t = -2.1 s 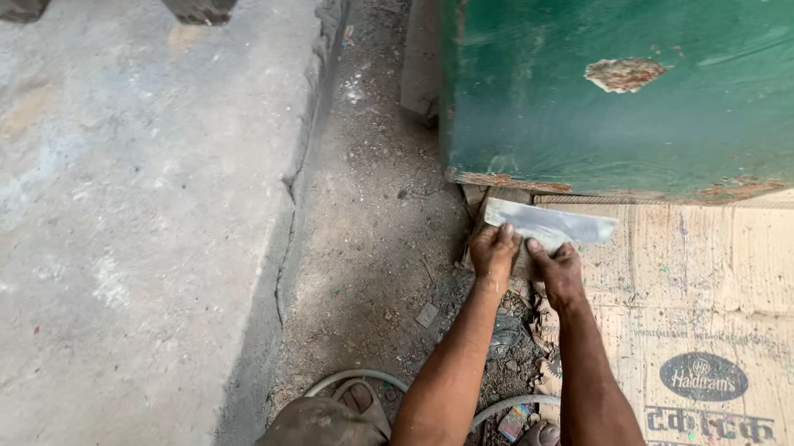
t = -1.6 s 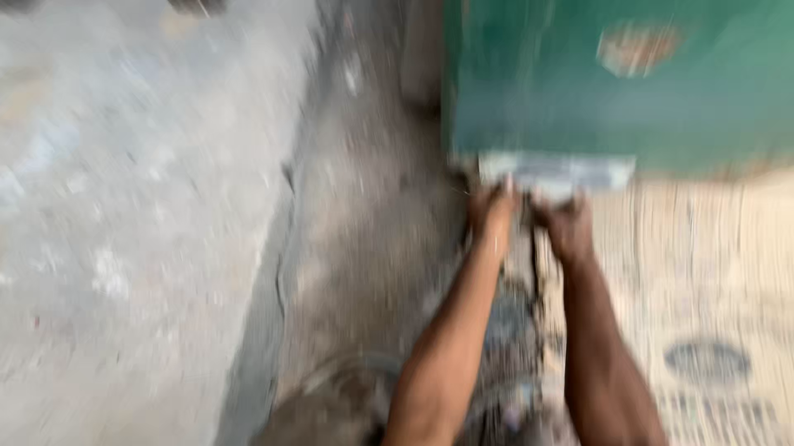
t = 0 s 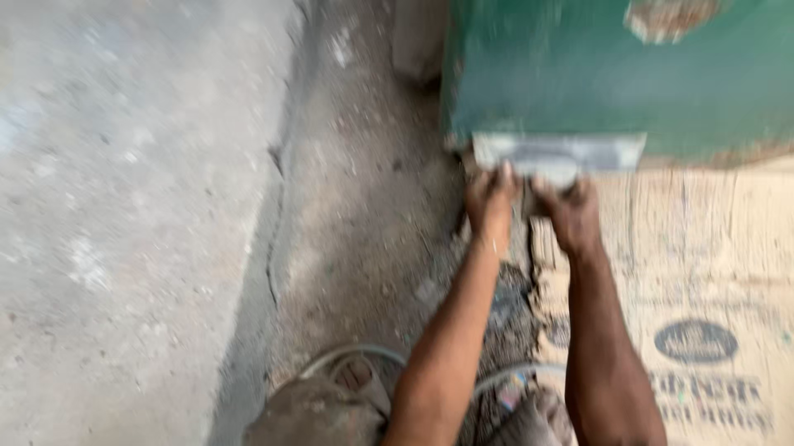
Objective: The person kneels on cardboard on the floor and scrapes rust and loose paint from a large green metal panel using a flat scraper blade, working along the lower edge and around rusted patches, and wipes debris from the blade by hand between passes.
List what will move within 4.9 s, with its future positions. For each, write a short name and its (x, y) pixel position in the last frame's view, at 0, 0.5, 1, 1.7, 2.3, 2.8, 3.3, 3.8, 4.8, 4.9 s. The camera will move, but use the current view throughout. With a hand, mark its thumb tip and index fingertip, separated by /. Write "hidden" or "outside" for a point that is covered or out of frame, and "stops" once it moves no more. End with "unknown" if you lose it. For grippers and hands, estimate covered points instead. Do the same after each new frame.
wide flat metal scraper: (557, 156) (565, 186) (586, 167) (576, 169) (488, 198) (440, 179) (448, 170) (461, 167) (476, 169) (479, 170)
left hand: (514, 172)/(515, 181) (519, 176)/(524, 187) (536, 176)/(539, 189) (523, 171)/(530, 173) (462, 201)/(465, 208) (428, 190)/(430, 185) (442, 177)/(440, 189) (442, 184)/(446, 189) (453, 187)/(459, 182) (458, 186)/(460, 196)
right hand: (535, 191)/(541, 180) (545, 192)/(552, 184) (560, 188)/(566, 178) (547, 178)/(559, 165) (484, 224)/(512, 231) (458, 191)/(449, 208) (475, 172)/(463, 192) (484, 178)/(469, 182) (500, 177)/(486, 189) (505, 178)/(492, 183)

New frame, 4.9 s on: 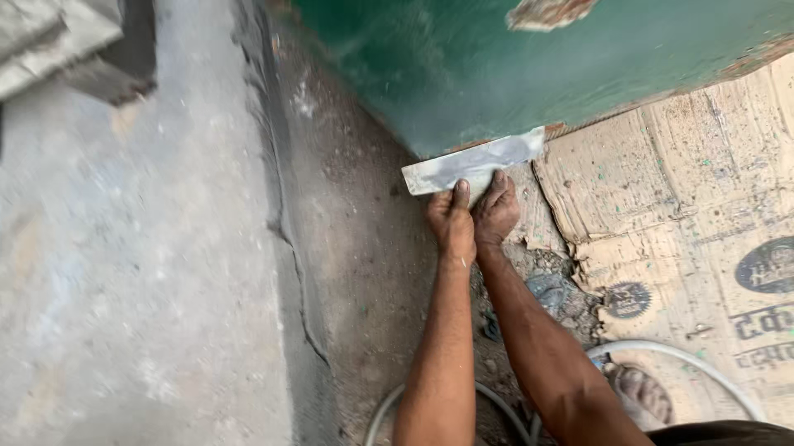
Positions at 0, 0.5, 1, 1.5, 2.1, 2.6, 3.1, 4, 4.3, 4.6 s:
wide flat metal scraper: (475, 164) (472, 180) (516, 209) (498, 190) (575, 129) (565, 132) (610, 162) (612, 106) (639, 91) (633, 95)
left hand: (460, 186)/(467, 195) (463, 181)/(462, 208) (492, 214)/(495, 210) (407, 114)/(367, 86) (367, 135)/(389, 93) (371, 130)/(392, 104) (553, 168)/(496, 169) (485, 155)/(423, 132) (497, 142)/(439, 127) (498, 149)/(439, 127)
right hand: (503, 164)/(493, 170) (490, 165)/(505, 166) (487, 231)/(481, 220) (487, 218)/(510, 190) (526, 166)/(539, 158) (548, 154)/(585, 135) (658, 198)/(660, 183) (686, 107)/(661, 102) (710, 91)/(692, 93) (697, 99)/(666, 101)

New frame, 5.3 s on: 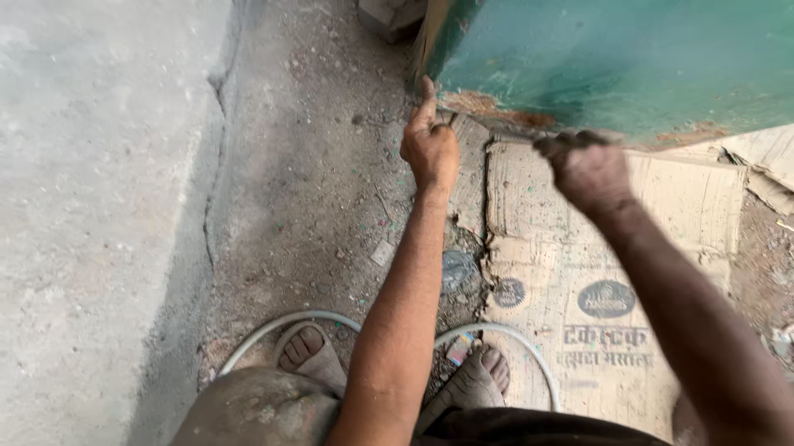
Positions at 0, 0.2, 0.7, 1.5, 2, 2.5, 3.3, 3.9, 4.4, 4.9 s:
wide flat metal scraper: (527, 134) (554, 139) (580, 130) (600, 152) (652, 178) (544, 147) (578, 161) (559, 142) (575, 129) (537, 145)
left hand: (438, 131)/(427, 80) (448, 121)/(426, 78) (450, 134)/(420, 83) (442, 124)/(421, 78) (455, 115)/(413, 72) (429, 112)/(385, 78) (419, 114)/(392, 79) (423, 118)/(384, 81) (425, 116)/(382, 80) (417, 111)/(381, 73)
right hand: (578, 146)/(563, 146) (562, 147)/(561, 149) (623, 155)/(619, 158) (627, 171)/(622, 176) (670, 199)/(677, 194) (578, 174)/(580, 171) (601, 181)/(604, 179) (602, 169)/(606, 165) (602, 150)/(602, 159) (579, 162)/(562, 159)

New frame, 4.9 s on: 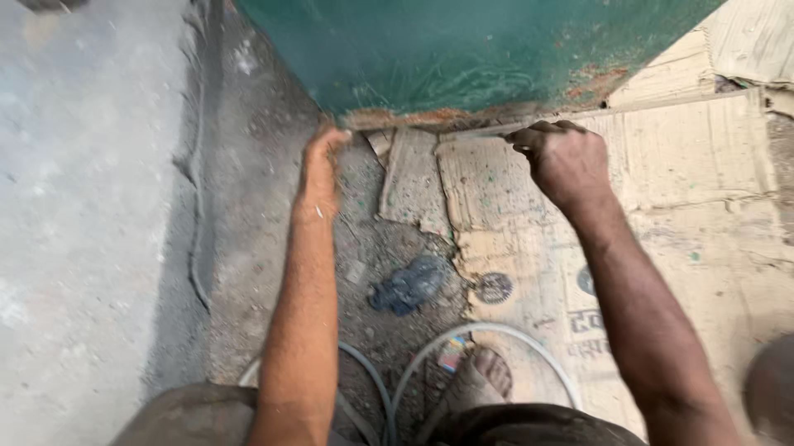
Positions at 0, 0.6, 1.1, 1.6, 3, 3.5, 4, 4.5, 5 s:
wide flat metal scraper: (486, 136) (554, 165) (440, 179) (385, 172) (369, 163) (380, 156) (379, 152) (381, 148) (389, 130)
left hand: (348, 139)/(326, 115) (345, 117)/(263, 91) (426, 198)/(434, 207) (372, 180)/(377, 182) (357, 171)/(358, 179) (365, 178)/(360, 196) (366, 168)/(368, 177) (359, 160)/(354, 183) (368, 150)/(368, 153)
right hand: (533, 141)/(516, 142) (599, 178)/(605, 171) (440, 213)/(443, 204) (404, 178)/(401, 176) (386, 160)/(385, 160) (392, 160)/(389, 165) (390, 161)/(383, 165) (388, 152)/(382, 153) (389, 150)/(380, 152)

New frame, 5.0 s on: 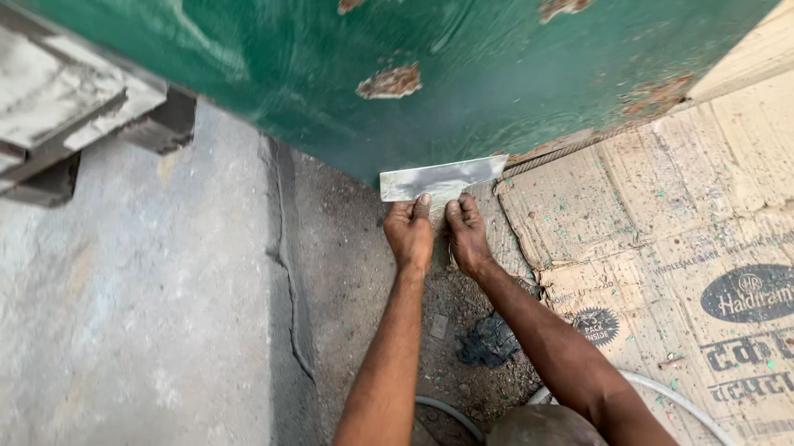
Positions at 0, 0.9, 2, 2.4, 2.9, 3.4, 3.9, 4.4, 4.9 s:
wide flat metal scraper: (444, 181) (474, 171) (448, 200) (474, 187) (491, 176) (512, 176) (526, 175) (482, 204) (468, 211)
left hand: (428, 204)/(429, 206) (454, 192)/(454, 193) (417, 186)/(408, 194) (369, 159)/(347, 162) (351, 147)/(346, 135) (383, 170)/(377, 164) (411, 183)/(408, 173) (474, 220)/(481, 233) (467, 217)/(471, 208)
right hand: (447, 202)/(440, 204) (476, 201)/(460, 203) (420, 228)/(451, 206) (459, 201)/(491, 175) (468, 203)/(497, 173) (503, 206)/(518, 177) (512, 202)/(533, 169) (457, 274)/(474, 241) (492, 210)/(485, 212)

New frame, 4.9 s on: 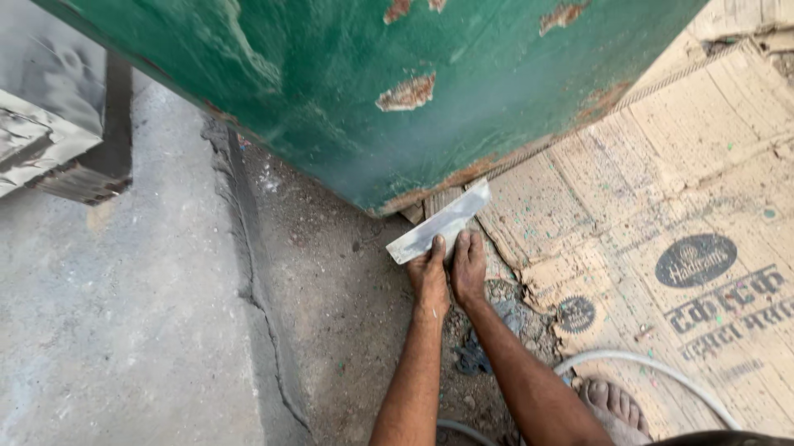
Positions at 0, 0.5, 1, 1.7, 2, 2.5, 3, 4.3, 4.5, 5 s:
wide flat metal scraper: (440, 224) (443, 207) (461, 177) (447, 195) (442, 220) (444, 185) (440, 202) (431, 246) (452, 238) (443, 186)
left hand: (441, 230)/(443, 222) (434, 221)/(440, 223) (454, 208)/(457, 213) (441, 214)/(442, 213) (441, 225)/(447, 222) (446, 223)/(441, 238) (441, 220)/(443, 223) (419, 256)/(412, 263) (354, 203)/(340, 206) (331, 181)/(313, 172)
right hand: (463, 220)/(454, 224) (465, 211)/(460, 213) (479, 196)/(469, 202) (463, 201)/(463, 191) (465, 216)/(459, 222) (465, 212)/(458, 217) (462, 211)/(457, 219) (426, 291)/(441, 266) (446, 274)/(465, 243) (426, 209)/(457, 177)

